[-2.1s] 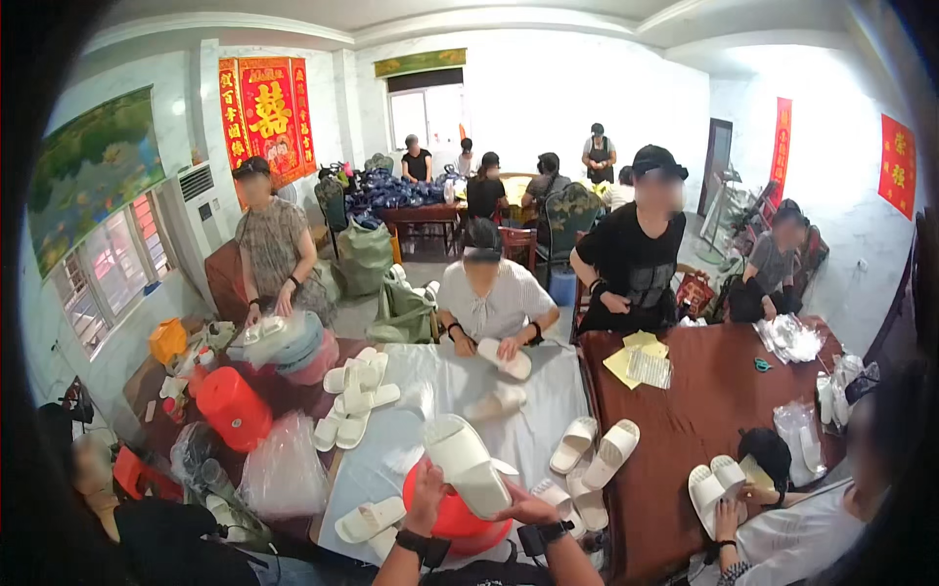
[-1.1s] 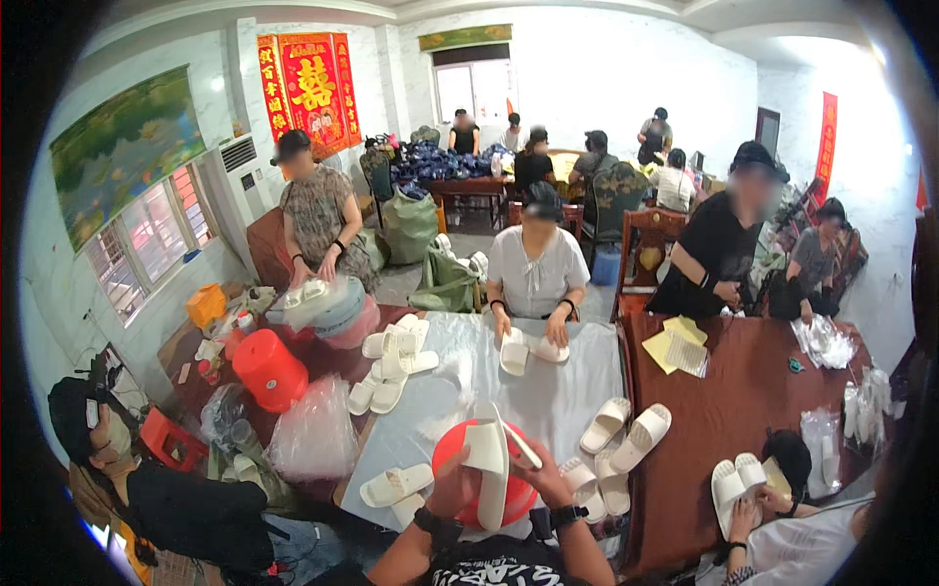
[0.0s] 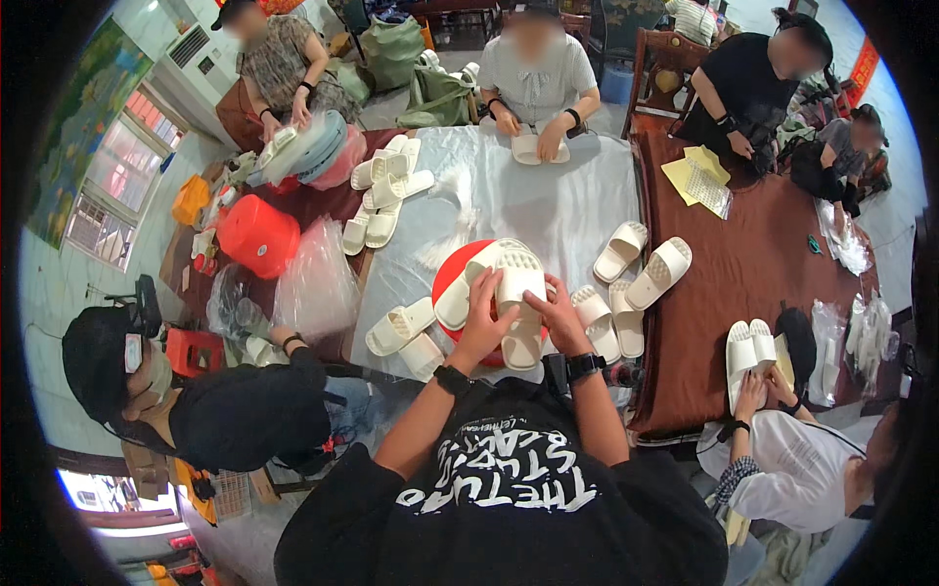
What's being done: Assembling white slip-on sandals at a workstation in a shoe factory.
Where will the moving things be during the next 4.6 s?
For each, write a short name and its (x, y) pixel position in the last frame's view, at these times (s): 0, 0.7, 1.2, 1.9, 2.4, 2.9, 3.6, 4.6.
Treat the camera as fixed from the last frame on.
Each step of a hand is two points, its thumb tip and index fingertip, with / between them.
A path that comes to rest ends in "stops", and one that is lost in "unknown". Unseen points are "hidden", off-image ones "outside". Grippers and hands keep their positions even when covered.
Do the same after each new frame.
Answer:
white slide sandal: (462, 289) (477, 297) stops
left hand: (516, 308)/(497, 271) (470, 323)/(452, 309) (441, 388)/(441, 391) (436, 387)/(421, 393) (414, 354)/(377, 349) (432, 345)/(413, 340) (450, 391)/(453, 392) (458, 396)/(463, 398)
right hand: (529, 291)/(539, 276) (532, 308)/(546, 282) (525, 303)/(535, 286) (538, 302)/(550, 283) (538, 307)/(553, 287) (533, 312)/(551, 290) (551, 374)/(549, 379) (461, 397)/(464, 395)

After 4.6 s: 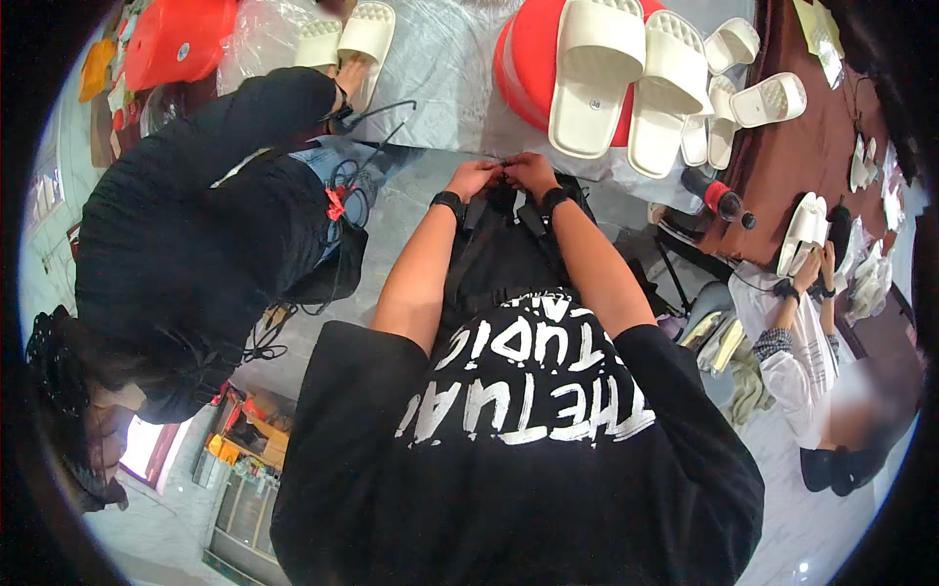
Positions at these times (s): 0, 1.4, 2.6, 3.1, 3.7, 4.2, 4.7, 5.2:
left hand: (501, 166)/(505, 167) (508, 113)/(497, 120) (455, 158)/(455, 160) (466, 167)/(465, 170) (517, 115)/(510, 119) (499, 108)/(504, 112) (490, 86)/(500, 87) (466, 60)/(466, 65)
right hand: (504, 167)/(505, 162) (501, 137)/(496, 142) (390, 220)/(392, 224) (393, 239)/(394, 242) (393, 213)/(392, 217) (533, 166)/(532, 164) (589, 200)/(588, 191) (667, 227)/(667, 221)

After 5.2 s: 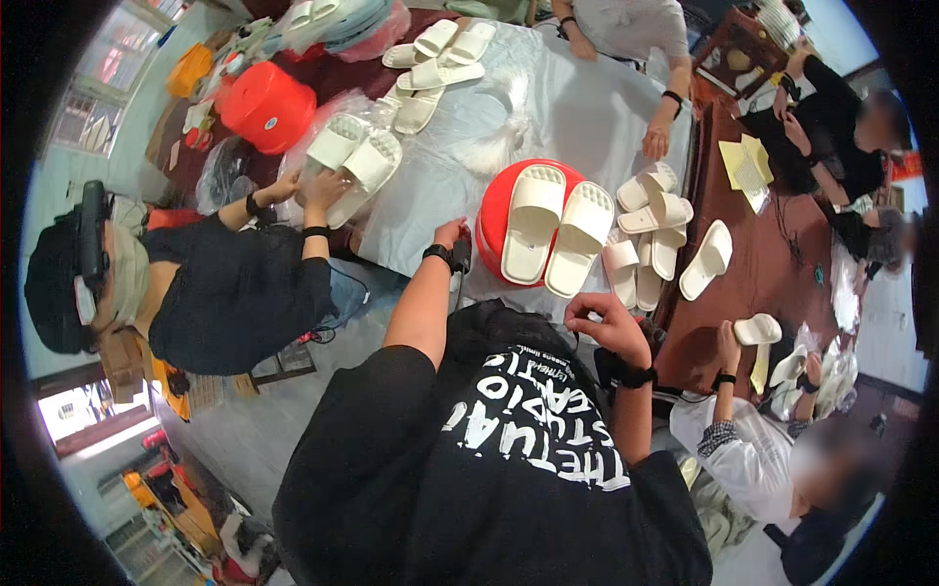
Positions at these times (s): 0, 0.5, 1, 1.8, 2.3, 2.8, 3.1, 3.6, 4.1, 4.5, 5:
left hand: (462, 218)/(461, 221) (478, 153)/(490, 170) (484, 180)/(483, 179) (520, 227)/(519, 233) (527, 230)/(522, 222) (535, 231)/(521, 206) (531, 223)/(517, 199) (516, 168)/(512, 163) (532, 164)/(517, 165) (531, 165)/(513, 167) (529, 166)/(523, 167)
right hand: (570, 325)/(571, 322) (599, 306)/(600, 303) (612, 284)/(613, 280) (697, 296)/(693, 293) (635, 317)/(634, 320) (591, 343)/(593, 344) (585, 337)/(585, 338) (576, 305)/(578, 304) (581, 300)/(582, 300) (573, 293)/(571, 291) (567, 287)/(565, 286)

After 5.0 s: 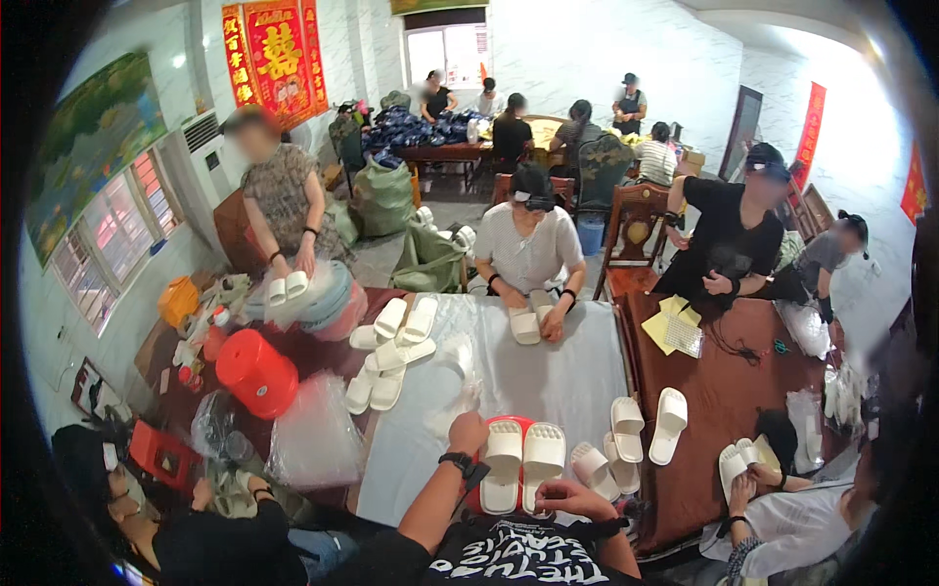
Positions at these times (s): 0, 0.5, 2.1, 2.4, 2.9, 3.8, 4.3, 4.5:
left hand: (483, 423)/(479, 424) (539, 464)/(538, 459) (524, 478)/(522, 474) (530, 475)/(527, 474) (533, 466)/(526, 464) (525, 463)/(525, 459) (536, 428)/(535, 426) (535, 428)/(535, 424)
right hand: (540, 505)/(538, 505) (549, 467)/(545, 467) (557, 444)/(562, 443) (557, 452)/(560, 446) (549, 447)/(544, 441) (567, 438)/(568, 434) (545, 424)/(552, 415) (545, 426)/(553, 415)

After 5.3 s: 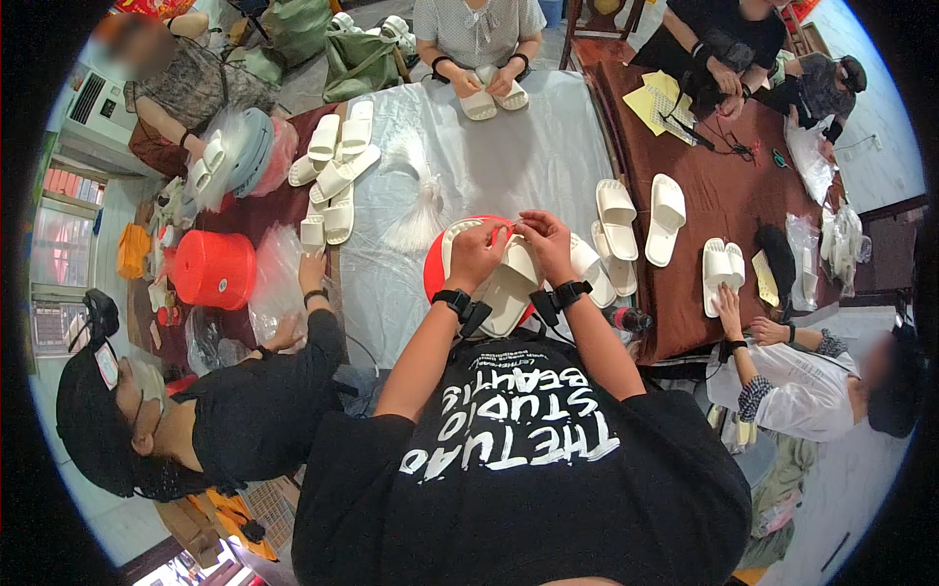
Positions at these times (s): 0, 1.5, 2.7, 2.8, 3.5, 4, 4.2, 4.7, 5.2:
left hand: (506, 231)/(506, 228) (505, 233)/(506, 226) (503, 233)/(502, 230) (506, 233)/(506, 230) (500, 227)/(498, 219) (492, 234)/(487, 223) (446, 274)/(438, 266) (456, 323)/(440, 328) (470, 330)/(462, 333)
right hand: (520, 227)/(522, 215) (518, 229)/(517, 225) (513, 231)/(510, 228) (513, 230)/(511, 228) (511, 224)/(511, 222) (510, 225)/(510, 223) (512, 224)/(513, 221) (511, 229)/(511, 225) (506, 232)/(507, 227)

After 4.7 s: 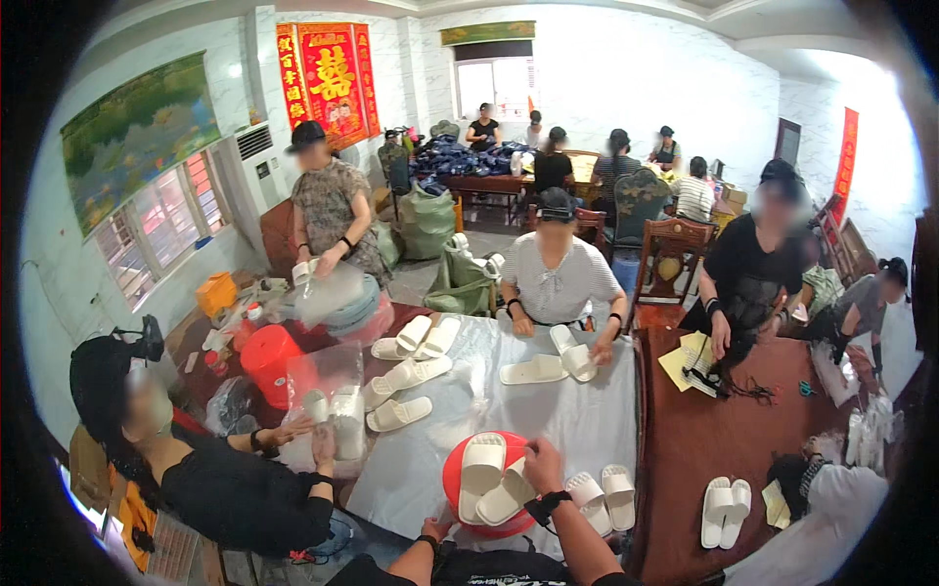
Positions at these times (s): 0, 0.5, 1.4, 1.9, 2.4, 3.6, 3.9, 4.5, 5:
white slide sandal: (480, 475) (480, 475) (480, 475) (480, 475) (480, 475) (480, 475) (477, 482) (468, 474) (429, 496)
white slide sandal: (508, 494) (508, 494) (503, 492) (505, 493) (506, 494) (522, 496) (515, 494) (511, 501) (452, 471)
thin white plastic tie: hidden hidden (429, 446) (469, 425) (511, 437) (481, 454) (493, 448) (504, 450) (408, 428)
left hand: (455, 521)/(439, 521) (464, 532)/(456, 534) (432, 450)/(436, 447) (469, 431)/(473, 425) (494, 434)/(495, 431) (468, 445)/(471, 450) (487, 451)/(473, 453) (505, 472)/(499, 468) (405, 424)/(404, 414)
right hand: (528, 448)/(529, 446) (523, 450)/(526, 447) (523, 448)/(525, 445) (522, 449)/(524, 447) (519, 448)/(521, 444) (554, 448)/(553, 448) (516, 451)/(516, 451) (515, 448)/(506, 446) (564, 432)/(553, 432)

